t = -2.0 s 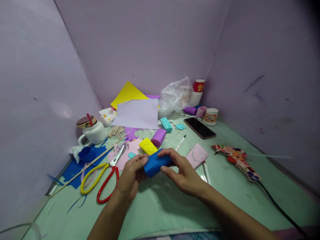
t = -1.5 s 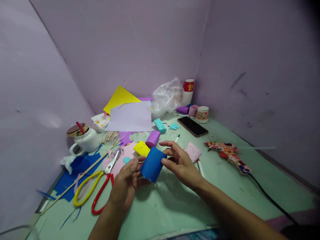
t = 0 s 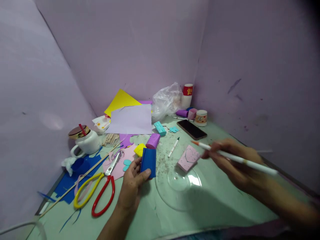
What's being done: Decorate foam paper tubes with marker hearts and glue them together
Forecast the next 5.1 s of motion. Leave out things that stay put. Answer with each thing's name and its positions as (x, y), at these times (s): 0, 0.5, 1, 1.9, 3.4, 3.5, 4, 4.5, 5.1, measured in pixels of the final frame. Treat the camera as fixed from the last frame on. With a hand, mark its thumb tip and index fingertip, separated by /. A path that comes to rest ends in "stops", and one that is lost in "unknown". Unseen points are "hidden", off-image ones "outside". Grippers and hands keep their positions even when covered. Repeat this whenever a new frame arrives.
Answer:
blue foam tube: (149, 163) (154, 164) (148, 163) (152, 164) stops
white marker with orange tip: (234, 158) (176, 151) (189, 142) (182, 152) (187, 153) (182, 158) (182, 157) (184, 159) (180, 162)
left hand: (151, 168)/(143, 157) (151, 167)/(148, 159) (144, 165)/(147, 162) (148, 166)/(152, 163) (157, 169)/(154, 162) (158, 169)/(155, 162) (158, 169)/(155, 162) (156, 167)/(154, 161) (155, 168)/(154, 162)
right hand: (209, 152)/(208, 153) (164, 158)/(166, 152) (186, 136)/(172, 137) (177, 148)/(171, 153) (182, 144)/(173, 152) (173, 151)/(172, 158) (173, 151)/(171, 160) (175, 151)/(172, 159) (171, 154)/(170, 165)

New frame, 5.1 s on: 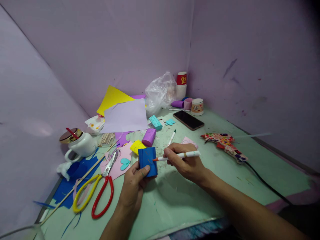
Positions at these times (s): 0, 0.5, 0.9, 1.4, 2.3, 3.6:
white marker with orange tip: (177, 156) (168, 149) (170, 149) (176, 150) (171, 151) (173, 149)
left hand: (150, 165)/(150, 158) (154, 169)/(156, 159) (160, 174)/(154, 155) (152, 167)/(147, 155) (150, 166)/(150, 156) (153, 167)/(147, 156)
right hand: (165, 150)/(165, 160) (155, 152)/(155, 145) (155, 153)/(158, 144) (168, 150)/(162, 152) (163, 154)/(160, 159) (158, 153)/(159, 147)

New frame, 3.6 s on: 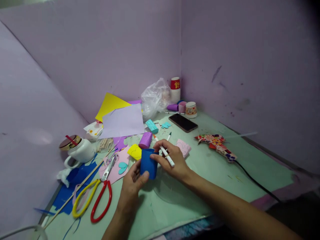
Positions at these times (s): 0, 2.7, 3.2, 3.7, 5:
blue foam tube: (149, 163) hidden hidden hidden (157, 151)
white marker with orange tip: (165, 152) (200, 122) stops
white marker with green tip: (169, 137) (164, 147) (197, 121) (198, 124) (198, 124)
right hand: (152, 156)/(154, 150) (170, 140)/(167, 142) (198, 115)/(195, 121) (187, 138)/(186, 137) (176, 143)/(172, 138)

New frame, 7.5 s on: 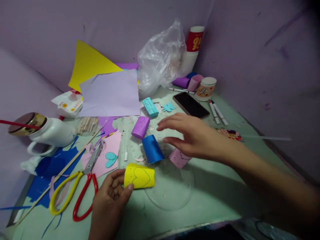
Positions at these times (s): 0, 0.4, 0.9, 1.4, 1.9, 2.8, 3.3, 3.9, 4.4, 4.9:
blue foam tube: (153, 149) (153, 150) (157, 151) (156, 156) stops
purple foam tube: (141, 127) (141, 127) (141, 127) (141, 127) (141, 127) (142, 125) (155, 153) (185, 216) (177, 208) (175, 211)
turquoise foam tube: (150, 107) (150, 107) (150, 107) (150, 107) (150, 107) (149, 103) (241, 172) (207, 188) (201, 184) (206, 186)
left hand: (135, 181)/(125, 172) (132, 185)/(123, 177) (135, 184)/(126, 176) (136, 184)/(125, 176) (121, 186)/(113, 180) (148, 126)/(141, 114) unknown
right hand: (165, 139)/(156, 133) (149, 141)/(144, 135) (153, 143)/(142, 140) (148, 145)/(138, 144) (152, 129)/(142, 124) (153, 101)/(141, 98) (262, 176)/(262, 162) (229, 216)/(218, 194) (226, 224)/(213, 196) (213, 198)/(217, 171)

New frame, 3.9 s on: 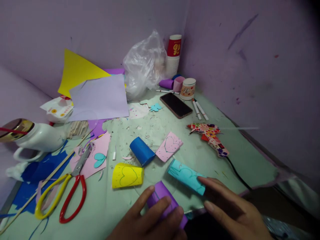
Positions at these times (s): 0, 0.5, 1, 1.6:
purple foam tube: (166, 205) (161, 200) (158, 202) (155, 205)
turquoise foam tube: (186, 177) (182, 175) (184, 176) (177, 184)
left hand: (174, 231)/(182, 229) (163, 227)/(171, 223) unknown
right hand: (202, 199)/(196, 182) (201, 207)/(192, 185) (190, 186)/(195, 161) (184, 197)/(182, 174)

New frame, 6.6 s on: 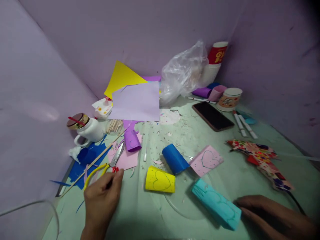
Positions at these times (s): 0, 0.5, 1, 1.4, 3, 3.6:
blue foam tube: (175, 159) (175, 159) (175, 159) (175, 159) (149, 148) (146, 146)
floral patterned glue gun: (259, 160) (259, 160) (259, 160) (259, 160) hidden (184, 143)

